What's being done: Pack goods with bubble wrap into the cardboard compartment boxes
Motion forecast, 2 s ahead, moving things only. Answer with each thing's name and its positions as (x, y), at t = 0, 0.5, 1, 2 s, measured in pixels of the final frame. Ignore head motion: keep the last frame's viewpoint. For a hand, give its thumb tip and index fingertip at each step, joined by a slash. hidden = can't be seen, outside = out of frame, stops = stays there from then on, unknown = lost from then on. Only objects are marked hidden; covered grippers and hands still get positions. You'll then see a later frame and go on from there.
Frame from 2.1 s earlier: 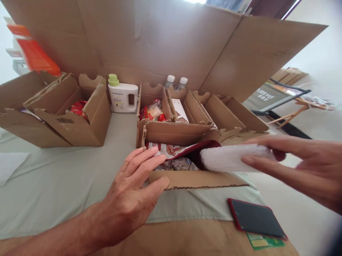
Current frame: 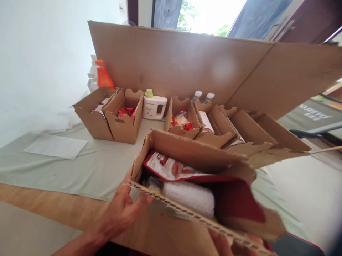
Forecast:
cardboard box with red-and-white snack pouch: (195, 188) (160, 171) (154, 148) (155, 122)
left hand: (148, 185)/(147, 171) (131, 172)/(129, 153) (136, 187)/(135, 156) (140, 146)/(139, 141)

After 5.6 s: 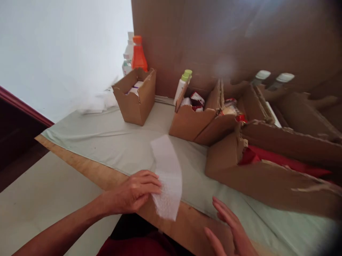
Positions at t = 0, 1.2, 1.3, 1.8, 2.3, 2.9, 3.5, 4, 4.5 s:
bubble wrap sheet: (167, 178) (183, 192) (180, 193) (180, 192) (178, 191) (177, 182) (176, 184) (175, 185) (176, 178)
left hand: (145, 187)/(158, 190) (174, 186)/(185, 189) (177, 181)/(186, 183) (177, 181)/(185, 180) (159, 236)/(178, 213) (164, 196)/(172, 183) (163, 199)/(172, 195) (165, 199)/(171, 192) (161, 183)/(162, 173)
right hand: (209, 227)/(217, 205) (191, 200)/(181, 188) (178, 218)/(172, 202) (188, 255)/(176, 234) (187, 229)/(176, 224) (188, 225)/(179, 214) (189, 206)/(181, 200) (186, 204)/(179, 198) (184, 191)/(179, 186)

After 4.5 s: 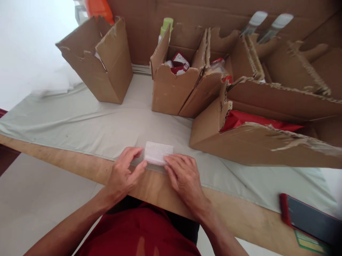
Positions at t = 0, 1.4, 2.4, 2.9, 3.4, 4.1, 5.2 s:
cardboard box with red snack bags: (262, 128) (262, 128) (262, 128) (223, 145) (219, 159) (99, 111) (113, 25)
bubble wrap sheet: (158, 154) (317, 116) (234, 134) (234, 134) (234, 134) (234, 134) hidden
left hand: (144, 161)/(145, 152) (234, 154)/(260, 161) (205, 159)/(214, 124) (174, 179)/(169, 148) (155, 199)/(137, 162) (124, 176)/(101, 157) (126, 109)/(128, 91)
right hand: (168, 165)/(163, 161) outside/(328, 117) outside (276, 188)/(269, 183) (242, 195)/(253, 210) (139, 103)/(146, 85) (150, 113)/(145, 115)

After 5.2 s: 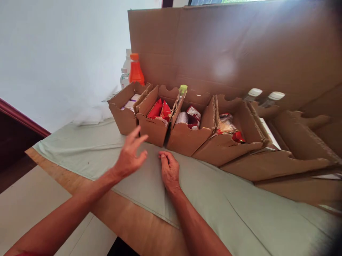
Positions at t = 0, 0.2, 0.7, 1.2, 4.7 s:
cardboard box with white-and-purple packs: (128, 107) (131, 108) (130, 145) (126, 148) (262, 189)
left hand: (143, 149)/(148, 135) (121, 113)/(123, 108) (131, 172)/(131, 167) (87, 135)/(107, 133) (108, 154)/(119, 161)
right hand: (163, 154)/(158, 153) (161, 154)/(157, 154) (166, 151)/(161, 151) (158, 182)/(159, 166) (175, 228)/(187, 189)

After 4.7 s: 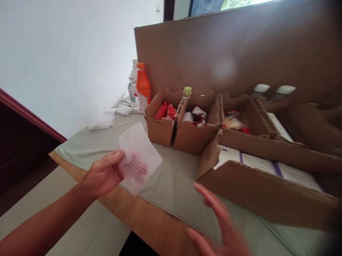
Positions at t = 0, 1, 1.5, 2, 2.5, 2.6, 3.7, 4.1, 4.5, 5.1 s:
bubble wrap sheet: (138, 156) (230, 241) (220, 239) (225, 240) (227, 242) (221, 237) (179, 214) (176, 200) (176, 199) (176, 194)
left hand: (125, 149)/(133, 156) (177, 205)/(175, 198) (171, 204)/(177, 190) (207, 250)/(211, 212) (183, 210)/(188, 194) (180, 203)/(183, 190) outside/(179, 243) (165, 221)/(171, 205) (164, 216)/(170, 200) (164, 197)/(168, 184)
right hand: (187, 221)/(197, 183) (262, 254)/(250, 242) (277, 252)/(265, 234) (205, 235)/(202, 210) outside outside/(276, 246) (202, 248)/(189, 239) outside/(204, 243) (193, 229)/(191, 208) (191, 218)/(193, 199)

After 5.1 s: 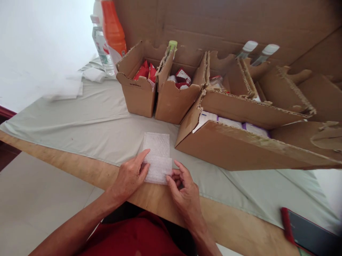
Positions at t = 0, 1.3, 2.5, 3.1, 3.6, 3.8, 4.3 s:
bubble wrap sheet: (157, 159) (157, 160) (173, 180) (253, 179) (267, 116) (236, 125) (257, 132)
left hand: (146, 162)/(149, 150) (149, 171)/(156, 168) (153, 164)/(150, 163) (191, 147)/(187, 112) (234, 87)/(231, 96) (214, 99)/(220, 95) (234, 117)/(231, 126)
right hand: (169, 175)/(172, 161) (171, 184)/(163, 175) (199, 177)/(202, 183) (327, 193)/(320, 166) (293, 116)/(315, 126) (272, 131)/(279, 136) (283, 126)/(289, 128)

